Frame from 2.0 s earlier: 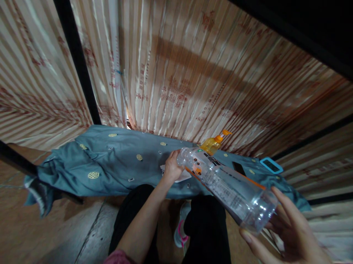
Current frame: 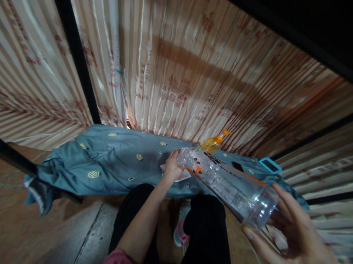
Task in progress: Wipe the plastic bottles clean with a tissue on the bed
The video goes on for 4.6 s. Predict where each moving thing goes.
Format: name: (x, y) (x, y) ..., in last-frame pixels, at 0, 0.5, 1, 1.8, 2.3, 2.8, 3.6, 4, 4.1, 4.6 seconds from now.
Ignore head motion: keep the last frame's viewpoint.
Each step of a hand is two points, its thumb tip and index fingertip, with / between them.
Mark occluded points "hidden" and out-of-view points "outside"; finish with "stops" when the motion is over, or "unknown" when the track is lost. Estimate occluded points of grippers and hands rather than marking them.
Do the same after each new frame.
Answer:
large clear bottle with orange label: (227, 186) (227, 185) (227, 185) (227, 185) (227, 185) (224, 184) (213, 179) (215, 180) (214, 181) (213, 182)
right hand: (247, 223)/(275, 191) (246, 224)/(274, 190) (247, 224)/(276, 189) (246, 225)/(273, 190) (247, 223)/(275, 191) (242, 215)/(261, 192) (236, 200)/(225, 195) (235, 203)/(222, 196) (233, 203)/(221, 196) (231, 204)/(217, 194)

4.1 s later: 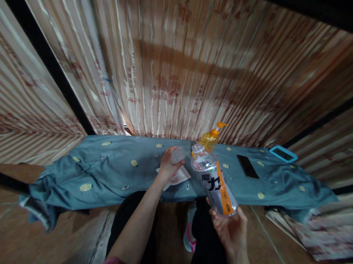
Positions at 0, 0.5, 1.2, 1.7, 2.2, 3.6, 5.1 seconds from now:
large clear bottle with orange label: (213, 182) (212, 183) (203, 183) (174, 194) (177, 199) (182, 206) (177, 207)
white bottle cap: hidden hidden (223, 179) (223, 179) (221, 178) (200, 205) (192, 203)
left hand: (181, 161)/(178, 149) (182, 162)/(176, 149) (171, 166)/(162, 150) (181, 204)/(169, 180) (178, 215)/(170, 184) (174, 220)/(175, 190) (171, 224)/(172, 191)
right hand: (235, 207)/(223, 198) (233, 208)/(218, 196) (219, 204)/(203, 196) (188, 207)/(172, 212) (215, 175)/(219, 171) (201, 212)/(200, 195) (189, 210)/(187, 194)

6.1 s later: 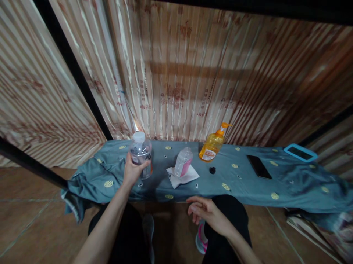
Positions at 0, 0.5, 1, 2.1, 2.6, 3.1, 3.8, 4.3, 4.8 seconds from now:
large clear bottle with orange label: (142, 157) (149, 141) stops
white bottle cap: (139, 137) (144, 128) (144, 126) stops
black bottle cap: (212, 170) (212, 170) (212, 170) (205, 155) (188, 150) stops
left hand: (149, 159)/(137, 151) (154, 145)/(145, 138) (153, 146)/(141, 135) (189, 165)/(185, 152) (189, 166)/(187, 154) stops
right hand: (190, 206)/(185, 204) (189, 212)/(184, 213) (188, 211)/(184, 211) (201, 158)/(201, 154) (190, 152)/(184, 151) (188, 155)/(190, 152) (186, 155)/(191, 153) (187, 154)/(192, 152) (190, 155)/(188, 151)

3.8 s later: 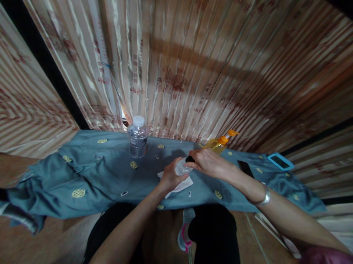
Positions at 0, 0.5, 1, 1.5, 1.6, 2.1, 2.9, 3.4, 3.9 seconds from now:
white tissue: (180, 184) (180, 184) (180, 184) (180, 184) (180, 184) (180, 184) (175, 184) (197, 169) (191, 165)
left hand: (187, 176)/(185, 160) (187, 175)/(185, 160) (187, 175)/(185, 160) (187, 176)/(185, 160) (187, 175)/(185, 160) (187, 175)/(184, 160) (185, 173)/(181, 160) (184, 172)/(180, 160) (181, 172)/(181, 160)
right hand: (185, 164)/(191, 161) (187, 163)/(192, 160) (190, 165)/(187, 159) (187, 165)/(190, 159) (189, 166)/(187, 158) (188, 165)/(189, 161) (179, 177)/(180, 175) (207, 169)/(200, 166) (181, 169)/(190, 162)

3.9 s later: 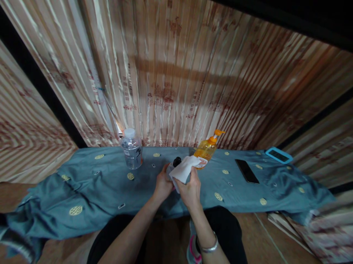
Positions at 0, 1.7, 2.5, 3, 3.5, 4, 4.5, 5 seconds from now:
black bottle cap: (177, 161) (181, 167) (178, 164) (178, 164) (178, 164) (174, 160) (169, 155) (181, 161)
white tissue: (185, 169) (184, 176) (186, 170) (181, 183) (181, 185) (180, 187) (178, 189) (189, 168)
left hand: (177, 177)/(175, 165) (178, 181)/(176, 168) (180, 182)/(174, 168) (179, 183)/(172, 167) (181, 184)/(175, 169) (179, 177)/(172, 168) (177, 172)/(170, 165) (182, 178)/(176, 164)
right hand: (174, 174)/(183, 165) (174, 172)/(177, 166) (179, 154)/(176, 154) (179, 168)/(177, 166) unknown

